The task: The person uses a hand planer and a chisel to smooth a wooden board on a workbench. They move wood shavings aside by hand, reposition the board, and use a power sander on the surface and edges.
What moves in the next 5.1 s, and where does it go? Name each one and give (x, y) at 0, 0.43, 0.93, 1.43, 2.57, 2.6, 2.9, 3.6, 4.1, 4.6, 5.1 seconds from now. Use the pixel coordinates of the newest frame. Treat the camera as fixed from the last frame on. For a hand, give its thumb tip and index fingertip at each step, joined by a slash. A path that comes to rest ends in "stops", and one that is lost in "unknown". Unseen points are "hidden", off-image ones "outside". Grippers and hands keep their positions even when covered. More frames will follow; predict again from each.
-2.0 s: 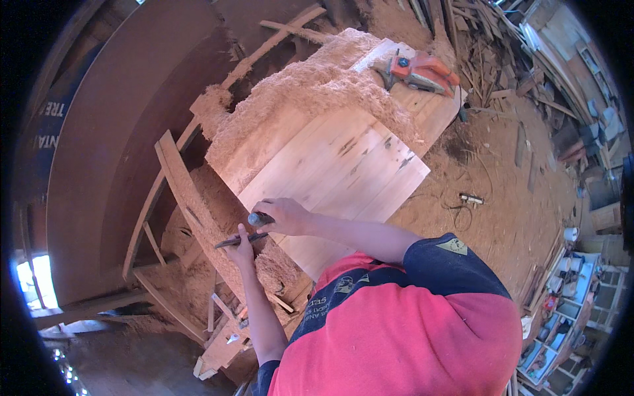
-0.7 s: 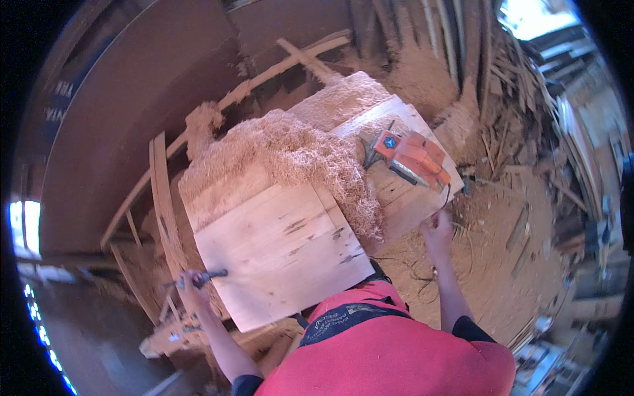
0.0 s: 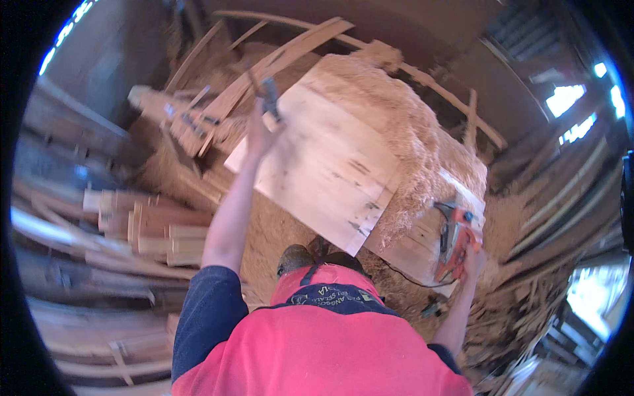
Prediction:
orange electric hand planer: (458, 243) (389, 312) (325, 302) (364, 265) (279, 206) (275, 203) (239, 177) (340, 247) (318, 233) (229, 174) (315, 227)
left hand: (285, 122)/(264, 106) (373, 317)/(377, 300) (335, 318)/(342, 303) (337, 266)/(311, 261) (258, 204)/(247, 202) (255, 201)/(245, 199) (221, 176)/(215, 176) (313, 248)/(292, 245) (285, 224)/(267, 220) (139, 316)/(189, 315) (201, 381)/(273, 371)
right hand: (465, 245)/(466, 241) (425, 301)/(412, 293) (345, 320)/(343, 301) (383, 283)/(386, 277) (291, 226)/(295, 218) (286, 223)/(290, 215) (242, 191)/(252, 182) (354, 273)/(357, 258) (338, 255)/(337, 238) (235, 179)/(241, 169) (334, 246)/(338, 234)

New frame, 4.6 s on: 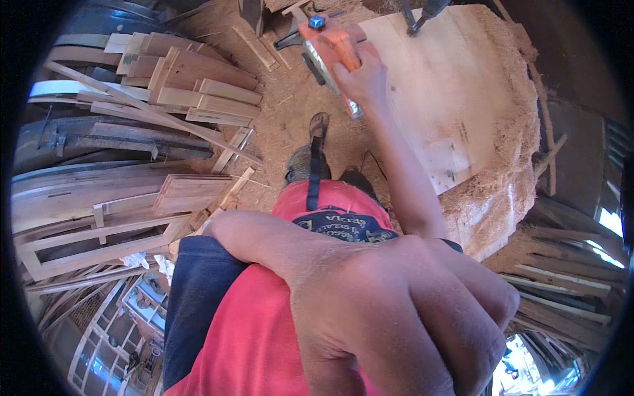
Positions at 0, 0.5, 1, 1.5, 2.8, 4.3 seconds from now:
orange electric hand planer: (333, 54) (399, 165) (402, 168) (328, 40) (359, 82) (356, 95)
left hand: outside outside outside (337, 215)/(376, 214) (329, 63)/(307, 62) (322, 77)/(306, 72)
right hand: (339, 65)/(350, 56) (404, 195)/(413, 184) (409, 199)/(416, 193) (335, 48)/(347, 46) (367, 104)/(373, 99) (360, 121)/(370, 115)

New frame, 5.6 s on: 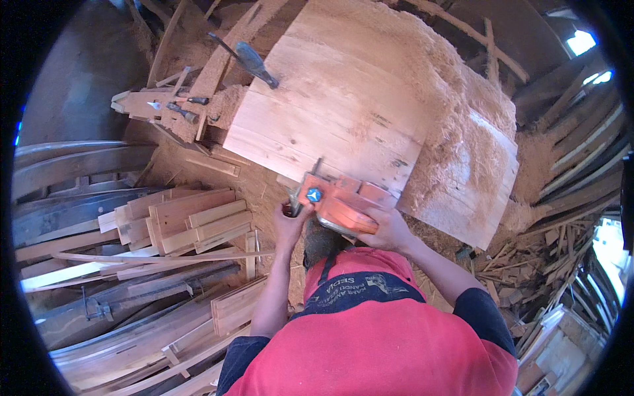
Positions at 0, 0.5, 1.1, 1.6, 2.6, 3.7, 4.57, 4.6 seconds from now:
orange electric hand planer: (344, 206) (239, 157) (366, 217) (329, 201) (242, 158) (269, 170) (381, 225) (387, 227)
left hand: (312, 206)/(292, 203) (215, 161)/(212, 164) (335, 217)/(313, 209) (299, 201)/(280, 195) (214, 160)/(209, 161) (242, 175)/(230, 172) (348, 226)/(324, 215) (356, 230)/(331, 219)
right hand: (359, 236)/(366, 220) (239, 176)/(250, 165) (383, 248)/(389, 231) (344, 230)/(351, 216) (242, 180)/(253, 165) (273, 194)/(283, 182) (394, 253)/(401, 237) (401, 256)/(407, 240)

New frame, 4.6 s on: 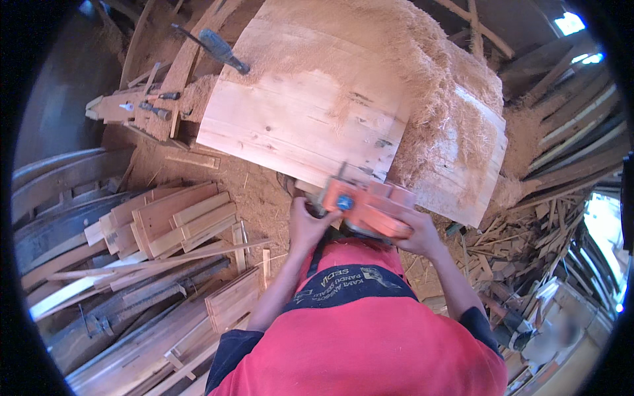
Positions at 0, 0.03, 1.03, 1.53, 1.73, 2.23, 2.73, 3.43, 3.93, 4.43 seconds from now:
orange electric hand planer: (369, 209) (375, 211) (230, 156) (223, 151) (329, 193) (347, 199) (237, 159) (348, 198) (301, 178) (202, 138)
left hand: (335, 212)/(309, 202) (343, 215)/(316, 206) (206, 162)/(194, 158) (192, 154)/(185, 152) (293, 196)/(272, 188) (314, 199)/(285, 188) (214, 160)/(192, 162) (320, 201)/(295, 195) (275, 181)/(252, 176) (180, 144)/(173, 148)
right hand: (385, 238)/(391, 221) (393, 241)/(398, 224) (236, 181)/(243, 165) (224, 174)/(236, 161) (346, 222)/(358, 209) (364, 225)/(370, 212) (248, 180)/(257, 166) (372, 226)/(369, 198) (321, 200)/(324, 190) (201, 153)/(205, 141)

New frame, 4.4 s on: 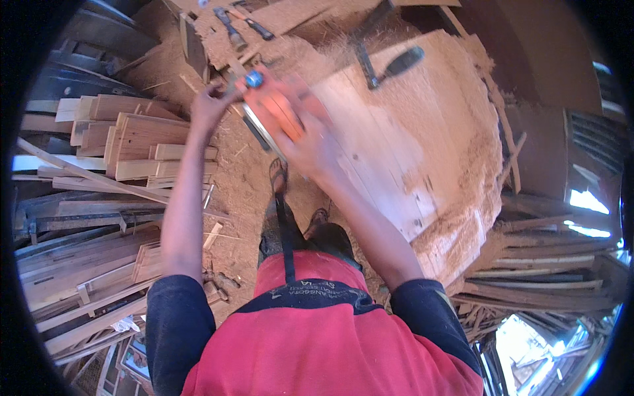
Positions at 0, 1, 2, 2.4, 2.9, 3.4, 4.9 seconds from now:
orange electric hand planer: (277, 109) (364, 233) (355, 211) (387, 262) (337, 186) (284, 111) (292, 118)
left hand: (241, 92)/(222, 86) (337, 220)/(312, 199) (325, 191)/(302, 169) (366, 256)/(334, 231) (306, 170)/(272, 146) (247, 87)/(226, 76) (260, 98)/(235, 82)
right hand: (281, 131)/(291, 121) (376, 262)/(380, 255) (364, 240)/(369, 222) (395, 289)/(399, 281) (349, 223)/(355, 217) (288, 130)/(292, 112) (297, 144)/(300, 128)

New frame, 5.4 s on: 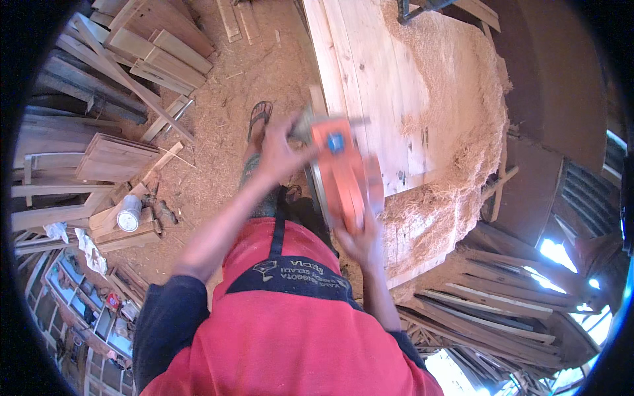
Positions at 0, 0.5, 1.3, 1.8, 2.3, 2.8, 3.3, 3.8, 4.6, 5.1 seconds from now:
orange electric hand planer: (345, 176) (335, 124) (352, 217) (325, 56) (340, 138) (340, 144) (318, 26) (349, 210) (330, 72) (347, 194)
left hand: (320, 148)/(297, 115) (309, 96)/(288, 72) (331, 200)/(309, 162) (300, 30)/(284, 16) (316, 105)/(295, 83) (311, 115)/(290, 88) outside (329, 193)/(306, 156) (305, 42)/(289, 29) (325, 175)/(302, 137)
right hand: (339, 219)/(348, 206) (332, 176)/(344, 152) (349, 259)/(358, 248) (322, 85)/(333, 70) (340, 177)/(350, 164) (337, 191)/(348, 174) (315, 37)/(325, 31) (345, 257)/(356, 237) (320, 91)/(337, 74) (343, 236)/(351, 225)

